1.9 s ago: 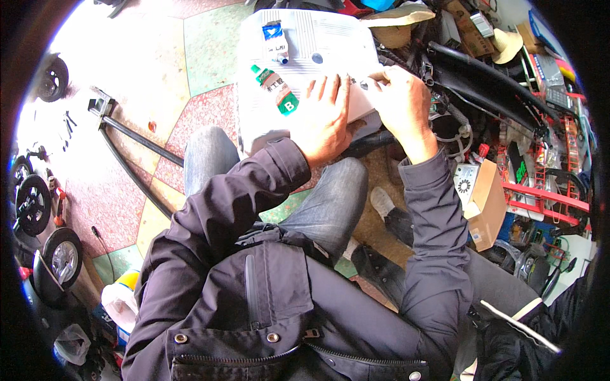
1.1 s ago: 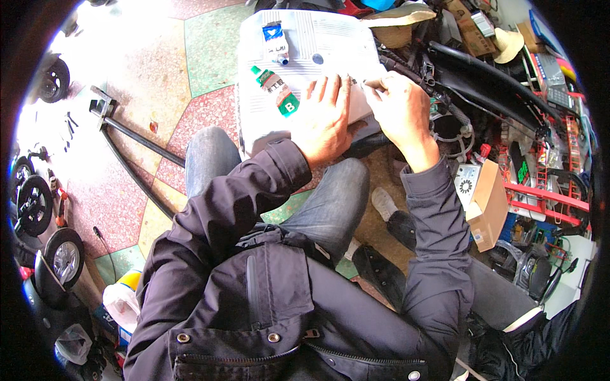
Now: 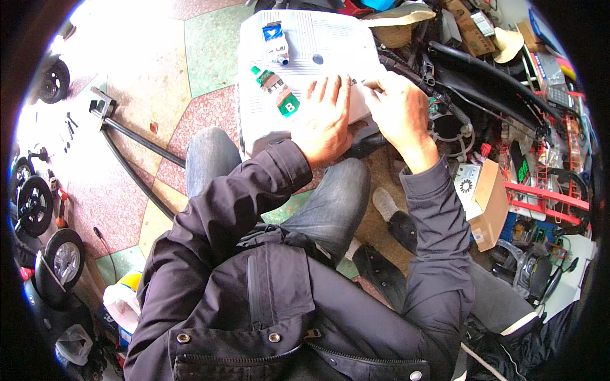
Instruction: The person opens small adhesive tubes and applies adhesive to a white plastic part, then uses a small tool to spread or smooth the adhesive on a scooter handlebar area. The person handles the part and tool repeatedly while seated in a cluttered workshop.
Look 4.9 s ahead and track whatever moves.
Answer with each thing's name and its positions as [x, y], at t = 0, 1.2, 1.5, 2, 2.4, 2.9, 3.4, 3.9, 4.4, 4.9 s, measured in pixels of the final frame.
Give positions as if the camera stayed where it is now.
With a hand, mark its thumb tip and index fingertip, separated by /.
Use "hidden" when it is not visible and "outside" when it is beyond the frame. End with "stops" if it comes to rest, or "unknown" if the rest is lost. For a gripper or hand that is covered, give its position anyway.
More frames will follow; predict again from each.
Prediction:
small flat applicator strip: [363, 84] [381, 80] [378, 83] [375, 87] [372, 88] [371, 85] [378, 80] [383, 85] [373, 86] [373, 83]
right hand: [369, 88]/[371, 82] [381, 84]/[383, 77] [379, 87]/[380, 80] [381, 92]/[378, 83] [380, 91]/[373, 81] [380, 85]/[379, 78] [380, 82]/[380, 76] [386, 91]/[386, 83] [376, 88]/[377, 85] [376, 84]/[377, 81]

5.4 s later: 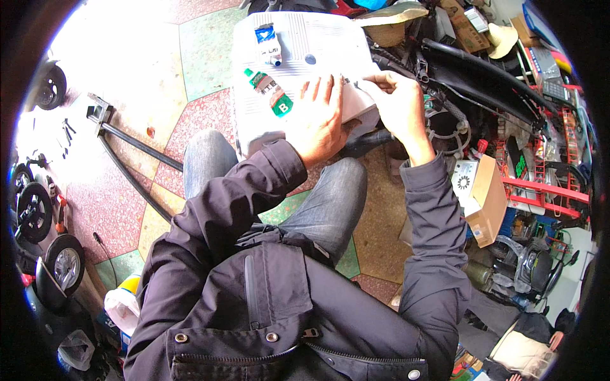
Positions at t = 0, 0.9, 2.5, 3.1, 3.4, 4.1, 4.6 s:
small flat applicator strip: [360, 83] [368, 85] [378, 81] [376, 81] [372, 83] [373, 82] [372, 89]
right hand: [367, 84]/[366, 79] [376, 89]/[369, 79] [382, 86]/[379, 77] [378, 86]/[379, 79] [372, 84]/[372, 79] [381, 87]/[380, 80] [373, 93]/[375, 89]

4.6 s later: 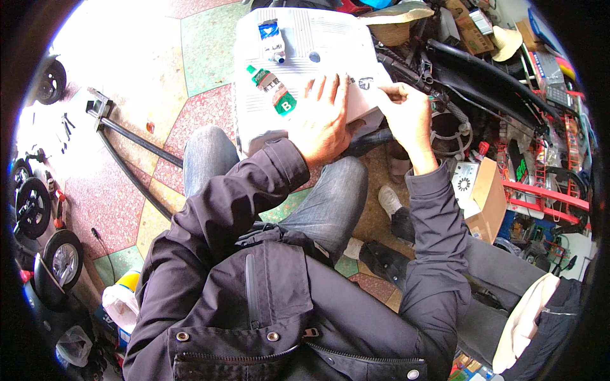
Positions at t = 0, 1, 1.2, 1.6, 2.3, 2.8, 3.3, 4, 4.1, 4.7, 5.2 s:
small white cardboard box: [356, 98] [356, 98] [357, 98] [357, 98] [357, 98] [357, 98] [358, 100] [360, 94] [364, 95] [281, 64] hidden
small flat applicator strip: [376, 89] [375, 82] [375, 82] [377, 79] [381, 80] [378, 82] [376, 84] [390, 76] [401, 78] [408, 28] hidden
right hand: [376, 92]/[378, 88] [377, 84]/[378, 80] [376, 84]/[377, 81] [378, 84]/[378, 78] [385, 84]/[385, 78] [384, 91]/[379, 80] [384, 88]/[381, 78] [397, 83]/[396, 75] [407, 85]/[407, 75] [417, 45]/[416, 19] unknown

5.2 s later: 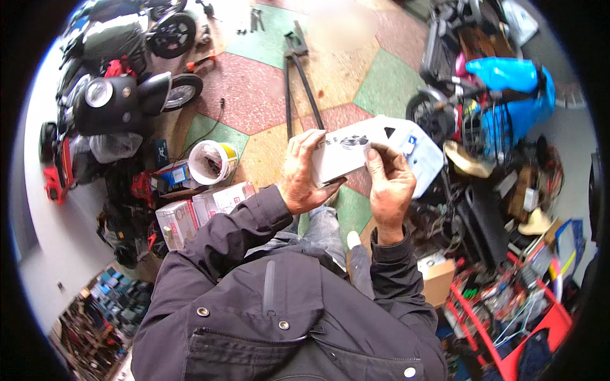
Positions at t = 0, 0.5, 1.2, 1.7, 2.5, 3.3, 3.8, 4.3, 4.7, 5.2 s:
small white cardboard box: [343, 152] [205, 39] outside outside outside outside hidden hidden hidden hidden
small flat applicator strip: [369, 152] [224, 35] outside outside outside hidden hidden hidden hidden hidden
left hand: [336, 177]/[322, 130] [213, 62]/[181, 42] outside outside outside unknown
right hand: [368, 152]/[370, 143] [222, 34]/[227, 33] outside outside outside unknown

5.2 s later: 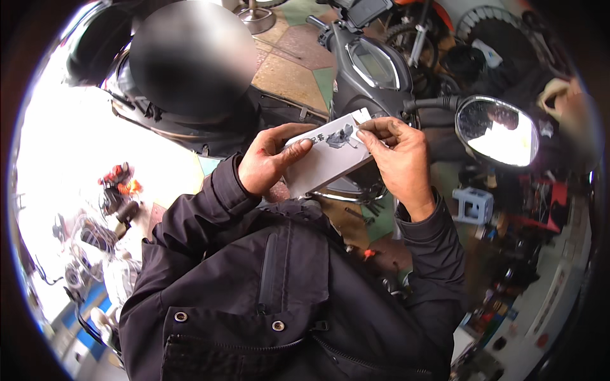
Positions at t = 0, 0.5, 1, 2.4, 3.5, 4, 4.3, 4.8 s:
small white cardboard box: [326, 153] [316, 171] [324, 165] stops
small flat applicator strip: [359, 132] [346, 166] [344, 164] [411, 145] [399, 139] [400, 139] [401, 140] [403, 144]
left hand: [313, 143]/[320, 132] [314, 150]/[320, 146] [323, 151]/[328, 137] [308, 151]/[317, 147] [304, 154]/[311, 148] stops
right hand: [361, 133]/[362, 129] [350, 165]/[354, 164] [352, 166]/[351, 163] [420, 151]/[419, 141] [411, 150]/[405, 137] [413, 149]/[410, 139] [413, 150]/[413, 141] [412, 153]/[415, 145]

